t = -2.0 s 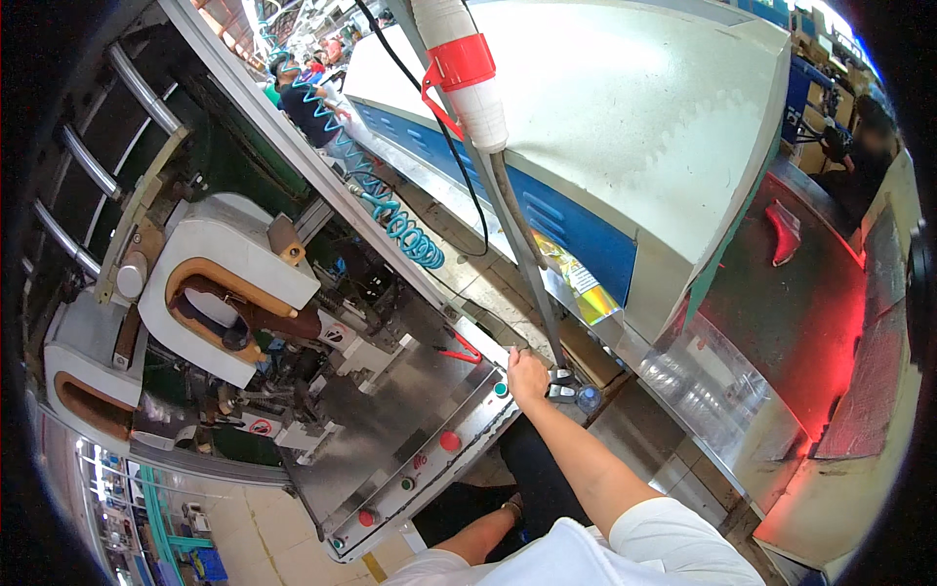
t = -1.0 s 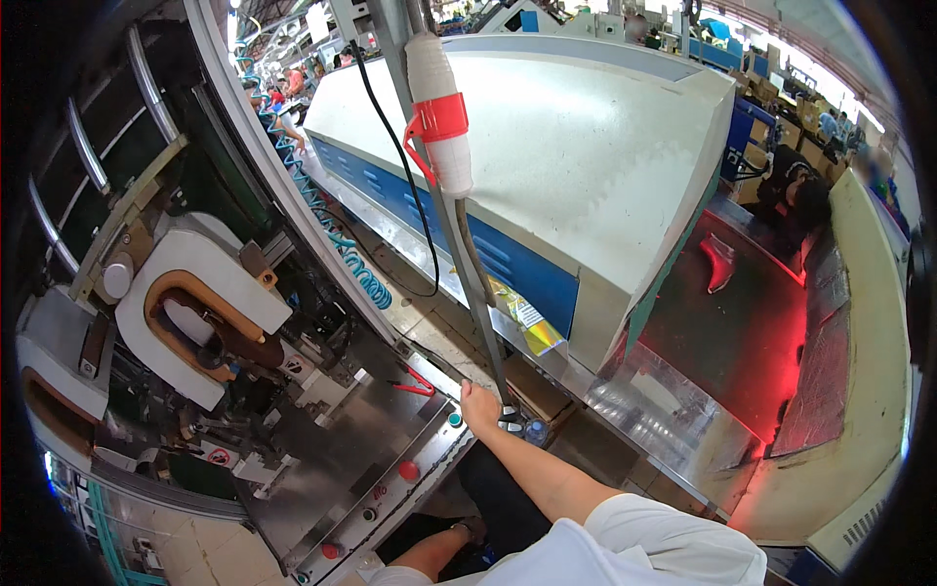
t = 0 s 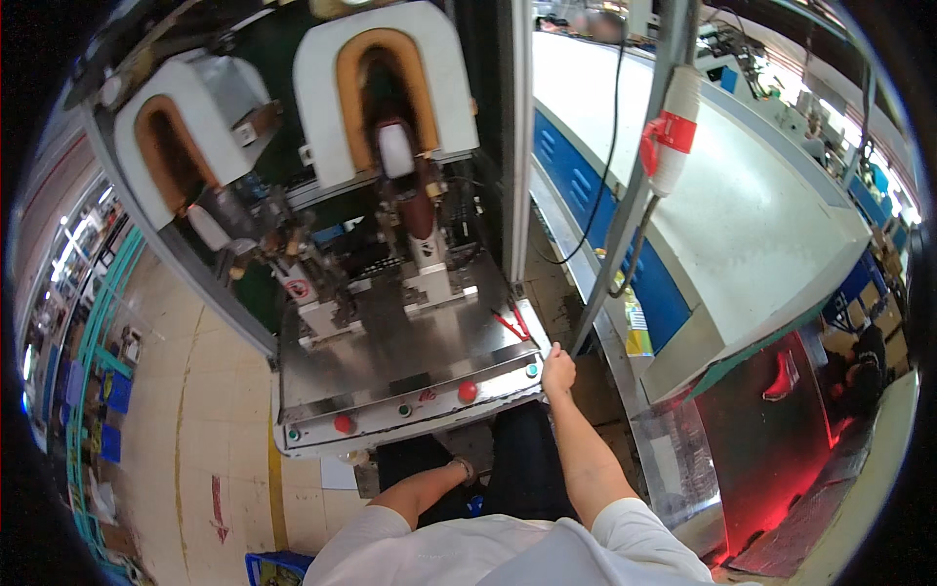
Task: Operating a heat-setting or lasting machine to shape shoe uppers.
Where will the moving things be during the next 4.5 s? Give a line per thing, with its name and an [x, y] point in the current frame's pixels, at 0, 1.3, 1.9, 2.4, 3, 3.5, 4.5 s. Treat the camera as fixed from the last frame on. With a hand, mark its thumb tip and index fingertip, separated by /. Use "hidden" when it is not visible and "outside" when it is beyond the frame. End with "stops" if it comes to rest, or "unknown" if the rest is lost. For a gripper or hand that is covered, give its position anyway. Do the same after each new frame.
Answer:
dark brown leather boot upper: [414, 199] [456, 258] [591, 410] [722, 420] [740, 382] stops
left hand: [475, 481]/[475, 475] [491, 351]/[406, 312] [590, 444]/[580, 388] [584, 505]/[605, 470] [515, 470]/[521, 460] [528, 450]/[522, 442] unknown
right hand: [555, 343]/[553, 357] [447, 307]/[427, 295] [577, 466]/[634, 410] [748, 435]/[731, 423] [620, 441]/[626, 437] [616, 441]/[615, 434] [621, 483]/[626, 483]

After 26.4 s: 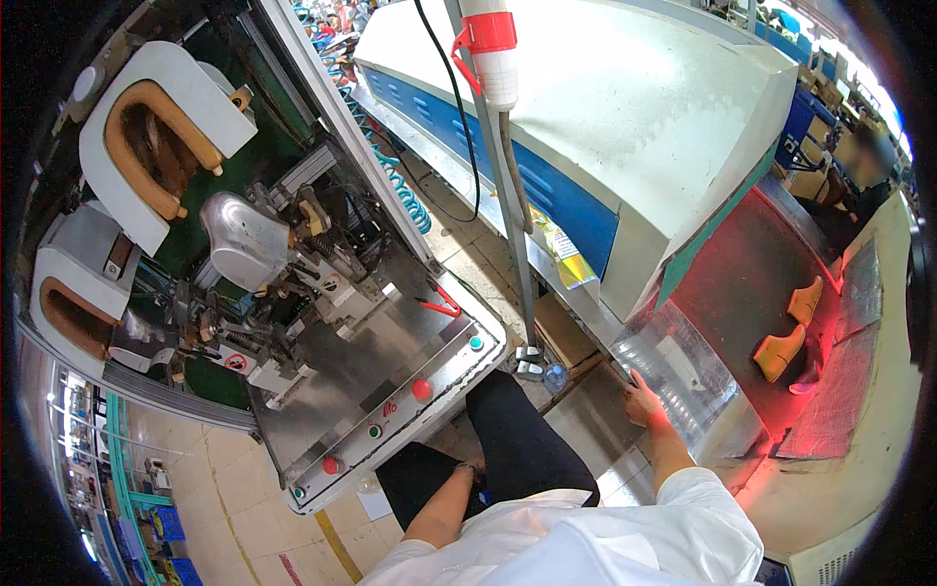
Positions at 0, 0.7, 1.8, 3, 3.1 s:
left hand: [495, 474]/[497, 461] [495, 453]/[494, 445] [498, 463]/[495, 458] [502, 450]/[499, 436] [501, 451]/[498, 437]

